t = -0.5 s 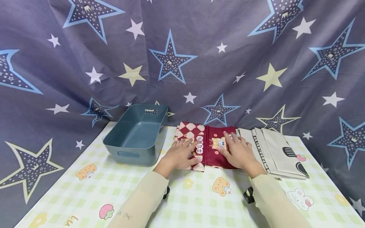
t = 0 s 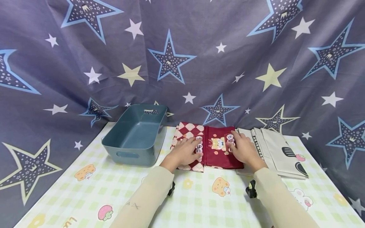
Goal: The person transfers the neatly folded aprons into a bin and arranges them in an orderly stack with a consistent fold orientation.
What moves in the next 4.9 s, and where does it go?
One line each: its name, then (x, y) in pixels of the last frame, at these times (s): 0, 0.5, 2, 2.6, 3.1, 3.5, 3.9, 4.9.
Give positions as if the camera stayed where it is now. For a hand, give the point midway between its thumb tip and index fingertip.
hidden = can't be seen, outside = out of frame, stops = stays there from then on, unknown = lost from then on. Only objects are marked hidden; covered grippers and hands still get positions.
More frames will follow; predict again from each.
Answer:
solid red folded apron with cartoon dog: (221, 146) (221, 146) (221, 145) (221, 141) (221, 134) (221, 128) (220, 128) (219, 127)
left hand: (197, 145) (198, 142) (201, 142) (201, 142) (205, 139) (207, 136) (204, 134) (202, 133)
right hand: (225, 136) (232, 139) (228, 141) (226, 133) (224, 124) (224, 119) stops

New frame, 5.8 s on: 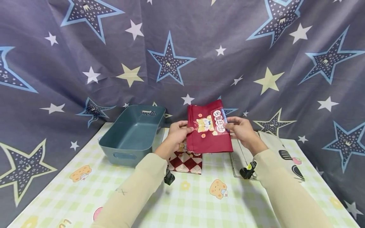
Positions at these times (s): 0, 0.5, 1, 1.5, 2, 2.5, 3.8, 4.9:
solid red folded apron with cartoon dog: (208, 127) (199, 125) (186, 124) (167, 126) (153, 124) (143, 122) (138, 139) (138, 139)
left hand: (188, 125) (180, 120) (167, 119) (147, 122) (135, 120) (126, 116) (118, 119) (138, 122)
right hand: (220, 122) (212, 121) (200, 121) (182, 123) (168, 120) (160, 116) (155, 118) (167, 120)

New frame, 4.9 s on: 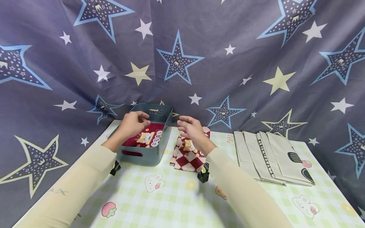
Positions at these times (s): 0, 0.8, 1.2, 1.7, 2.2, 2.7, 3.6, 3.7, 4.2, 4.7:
left hand: (145, 120) (165, 120) (176, 120) (184, 127) (183, 140) (181, 145) (181, 148) (181, 148) (177, 144) (183, 143)
right hand: (174, 119) (192, 124) (198, 126) (205, 131) (207, 137) (206, 142) (201, 148) (201, 148) (203, 146) (206, 144)

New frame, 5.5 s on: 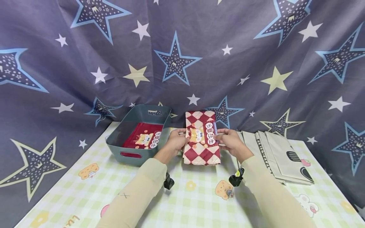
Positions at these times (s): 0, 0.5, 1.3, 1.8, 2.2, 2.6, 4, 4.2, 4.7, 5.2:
red and cream checkered folded apron: (201, 137) (200, 132) (189, 127) (182, 125) (174, 124) (166, 123) (145, 120) (145, 130) (145, 136) (145, 136)
left hand: (184, 135) (182, 129) (171, 124) (164, 122) (157, 121) (150, 119) (129, 116) (126, 117) (130, 118) (141, 119)
right hand: (210, 134) (209, 129) (199, 125) (193, 123) (185, 121) (178, 119) (160, 118) (161, 119) (165, 121) (170, 122)

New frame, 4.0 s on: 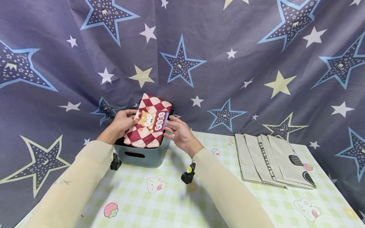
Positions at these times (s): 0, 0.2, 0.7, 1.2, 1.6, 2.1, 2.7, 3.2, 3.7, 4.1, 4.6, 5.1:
red and cream checkered folded apron: (149, 120) (150, 130) (149, 136) stops
left hand: (134, 116) (131, 117) (135, 118) (146, 119) (156, 120) (172, 122) (193, 130) (210, 138) (224, 143) (232, 143) (240, 145) (245, 149)
right hand: (164, 119) (165, 119) (169, 121) (174, 123) (183, 126) (198, 129) (217, 134) (238, 139) (258, 140) (274, 142) (289, 147) (291, 157)

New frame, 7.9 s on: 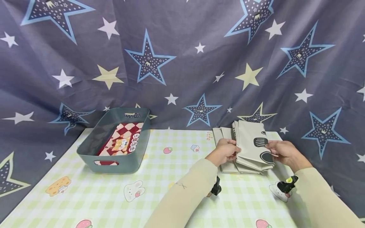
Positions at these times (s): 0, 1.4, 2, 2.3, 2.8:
cream folded apron with utensil print: (253, 144) (223, 132) (208, 132) (200, 131) (189, 129)
left hand: (234, 146) (205, 136) (190, 137) (182, 136) (170, 136)
right hand: (258, 144) (231, 131) (217, 131) (210, 130) (199, 128)

